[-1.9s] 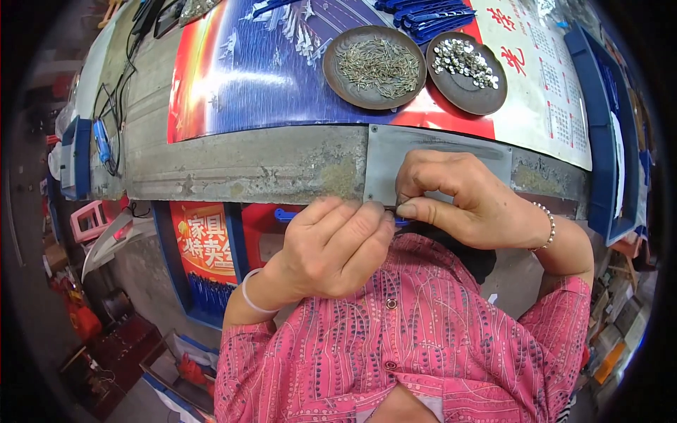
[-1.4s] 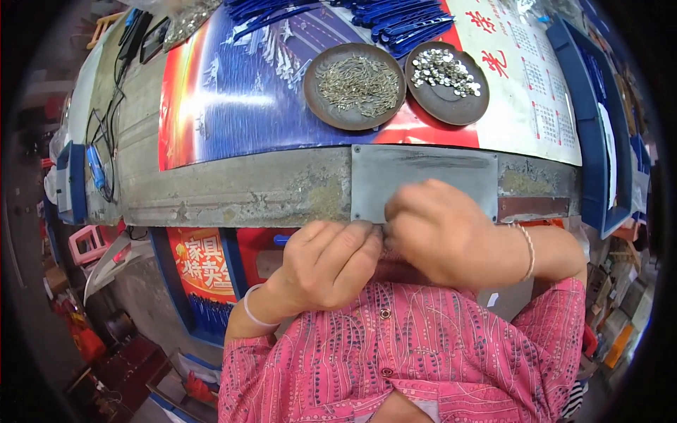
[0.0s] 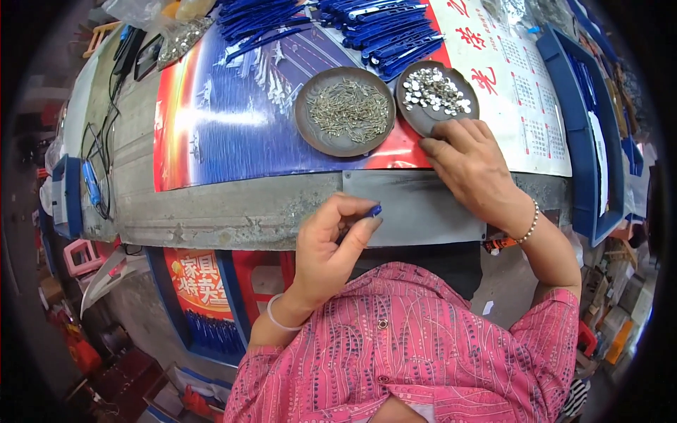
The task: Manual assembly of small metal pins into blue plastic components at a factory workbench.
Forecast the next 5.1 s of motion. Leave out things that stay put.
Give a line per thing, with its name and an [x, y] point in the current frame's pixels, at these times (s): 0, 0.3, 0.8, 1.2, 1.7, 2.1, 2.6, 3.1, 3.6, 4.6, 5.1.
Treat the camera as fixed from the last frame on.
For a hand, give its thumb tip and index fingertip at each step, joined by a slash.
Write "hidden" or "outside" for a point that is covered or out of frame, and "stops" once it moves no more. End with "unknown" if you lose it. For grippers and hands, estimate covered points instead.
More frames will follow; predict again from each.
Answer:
blue plastic strip: [365, 214] [354, 207] [306, 167] [246, 138] [260, 124] [328, 198] [385, 244] [396, 253] [256, 127] [319, 197] [389, 213]
brown dish of thin metal pins: [345, 111] [345, 111] [322, 110] [310, 110] [315, 111] [319, 109] [319, 109] [319, 109] [318, 108] [341, 108] [341, 108]
brown dish of silver caps: [437, 99] [444, 97] [447, 94] [446, 88] [442, 93] [442, 93] [442, 93] [442, 93] [444, 96] [432, 100] [432, 100]
left hand: [371, 224]/[370, 210] [361, 218]/[360, 202] [309, 172]/[305, 165] [253, 141]/[250, 135] [265, 130]/[263, 123] [330, 204]/[326, 188] [387, 251]/[387, 236] [392, 259]/[394, 249] [260, 133]/[260, 126] [319, 206]/[321, 191] [381, 228]/[388, 203]
right hand: [440, 163]/[432, 147] [456, 156]/[452, 144] [407, 143]/[391, 121] [403, 106]/[397, 95] [387, 91]/[385, 88] [432, 214]/[434, 203] [426, 245]/[426, 226] [416, 256]/[409, 234] [480, 86]/[480, 69] [422, 143]/[420, 119] [408, 235]/[414, 225]

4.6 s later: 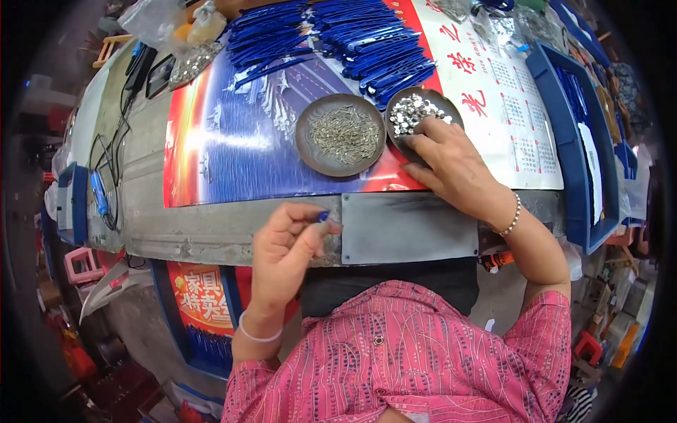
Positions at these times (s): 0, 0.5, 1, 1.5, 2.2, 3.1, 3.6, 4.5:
blue plastic strip: [320, 217] [384, 231] [403, 242] [405, 244] [407, 259] [401, 251] [402, 260] [413, 202]
left hand: [320, 226]/[322, 212] [377, 245]/[383, 222] [398, 263]/[403, 239] [398, 265]/[402, 240] [399, 275]/[402, 259] [394, 272]/[390, 259] [394, 284]/[390, 271] [441, 208]/[449, 201]
right hand: [415, 166]/[413, 144] [402, 252]/[407, 242] [401, 255]/[413, 246] [404, 260]/[415, 254] [399, 267]/[412, 259] [413, 228]/[456, 179] [395, 253]/[412, 256] [502, 229]/[497, 231]

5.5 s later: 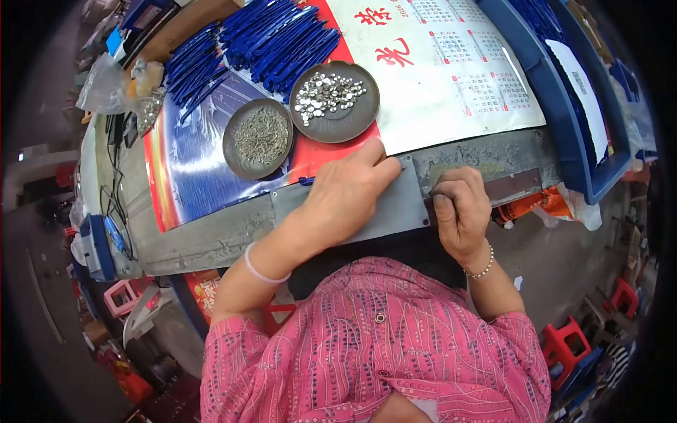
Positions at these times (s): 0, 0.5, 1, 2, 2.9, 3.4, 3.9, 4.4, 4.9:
blue plastic strip: [344, 177] [357, 207] [354, 227] [340, 235] [335, 235] [338, 240] [330, 240] [324, 239] [239, 268]
left hand: [374, 183]/[383, 176] [348, 224]/[352, 201] [349, 252]/[342, 228] [336, 255]/[329, 240] [334, 255]/[326, 240] [334, 256]/[325, 241] [325, 259]/[317, 237] [323, 256]/[315, 241] [239, 280]/[233, 270]
right hand: [430, 195]/[440, 191] [369, 218]/[378, 208] [336, 234]/[357, 231] [339, 239]/[344, 235] [334, 239]/[337, 234] [346, 226]/[341, 230] [315, 242]/[330, 241] [322, 244]/[323, 243] [274, 138]/[271, 124]

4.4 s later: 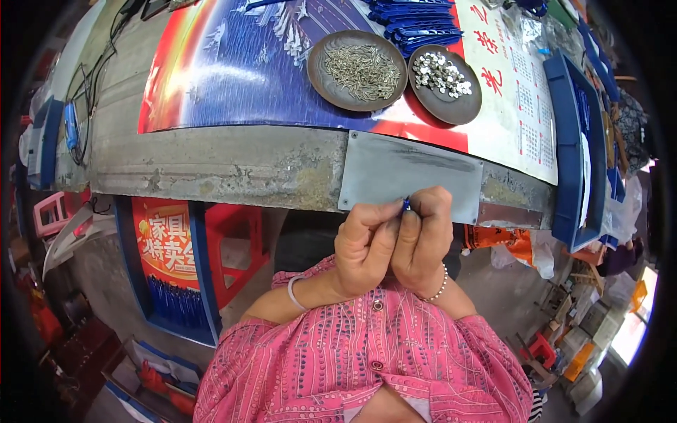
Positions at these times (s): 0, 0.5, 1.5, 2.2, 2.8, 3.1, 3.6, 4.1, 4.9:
blue plastic strip: [406, 205] [250, 211] [147, 296] hidden hidden hidden hidden hidden hidden
blue plastic strip: hidden hidden hidden hidden [290, 7] [363, 165] [350, 217] [348, 213] [393, 204]
left hand: [390, 223]/[394, 204] [241, 226]/[237, 210] [146, 295]/[142, 291] [279, 19]/[283, 6] [283, 17]/[279, 6] [351, 163]/[358, 145] [370, 238]/[392, 225] [369, 236]/[383, 222] [382, 213]/[397, 193]
right hand: [402, 210]/[408, 209] [393, 79]/[392, 65] [398, 48]/[406, 48] [425, 148]/[428, 136] [434, 196]/[451, 192] [444, 172]/[438, 171] [417, 218]/[424, 220] [413, 232]/[421, 220] [451, 119]/[455, 99]

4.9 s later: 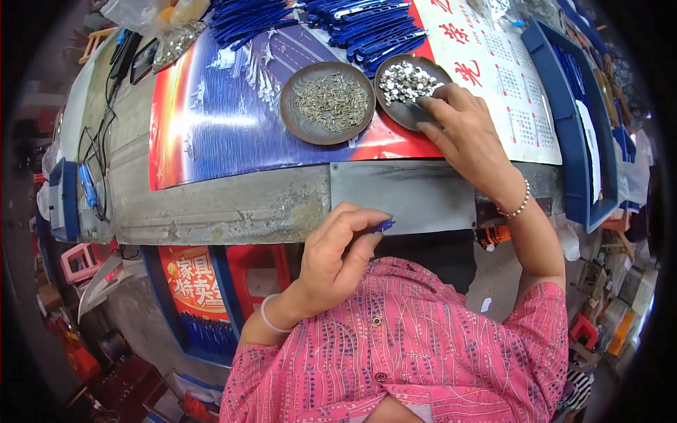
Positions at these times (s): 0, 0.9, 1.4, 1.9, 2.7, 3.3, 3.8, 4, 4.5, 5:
blue plastic strip: [379, 226] [385, 199] [394, 212] [403, 228] [403, 226] [384, 224] [393, 235] [396, 233] [416, 194] [387, 170]
left hand: [371, 236]/[380, 216] [379, 219]/[381, 191] [387, 236]/[389, 208] [394, 250]/[395, 228] [395, 249]/[399, 224] [382, 243]/[372, 222] [385, 259]/[377, 243] [388, 258]/[379, 240] [409, 200]/[417, 185] [402, 185]/[421, 176]
right hand: [429, 127]/[429, 105] [398, 228]/[410, 220] [395, 229]/[411, 219] [407, 240]/[416, 218] [381, 239]/[402, 227] [390, 241]/[433, 184] [387, 233]/[412, 238] [405, 221]/[428, 229] [496, 199]/[492, 202] [491, 204]/[489, 202]

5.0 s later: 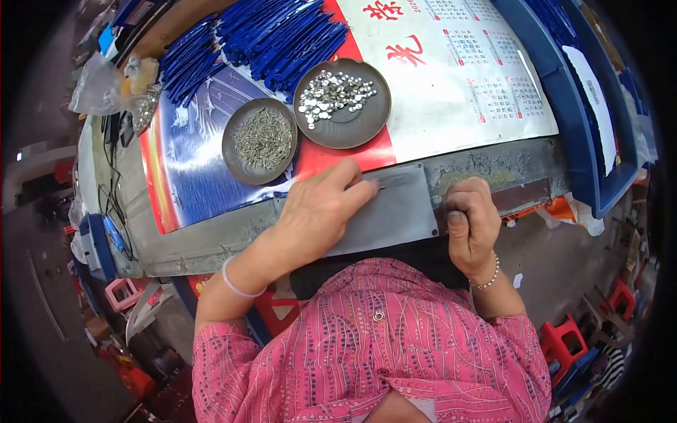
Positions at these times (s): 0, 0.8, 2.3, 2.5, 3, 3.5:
blue plastic strip: [330, 190] [313, 204] [344, 258] [339, 262] stops
left hand: [349, 202]/[369, 188] [341, 201]/[356, 187] [340, 276]/[335, 263] [337, 277]/[331, 269] stops
right hand: [446, 211]/[451, 205] [410, 236]/[416, 231] [338, 260]/[353, 259] [341, 262]/[347, 256] [341, 264]/[346, 260] [339, 269]/[342, 262]

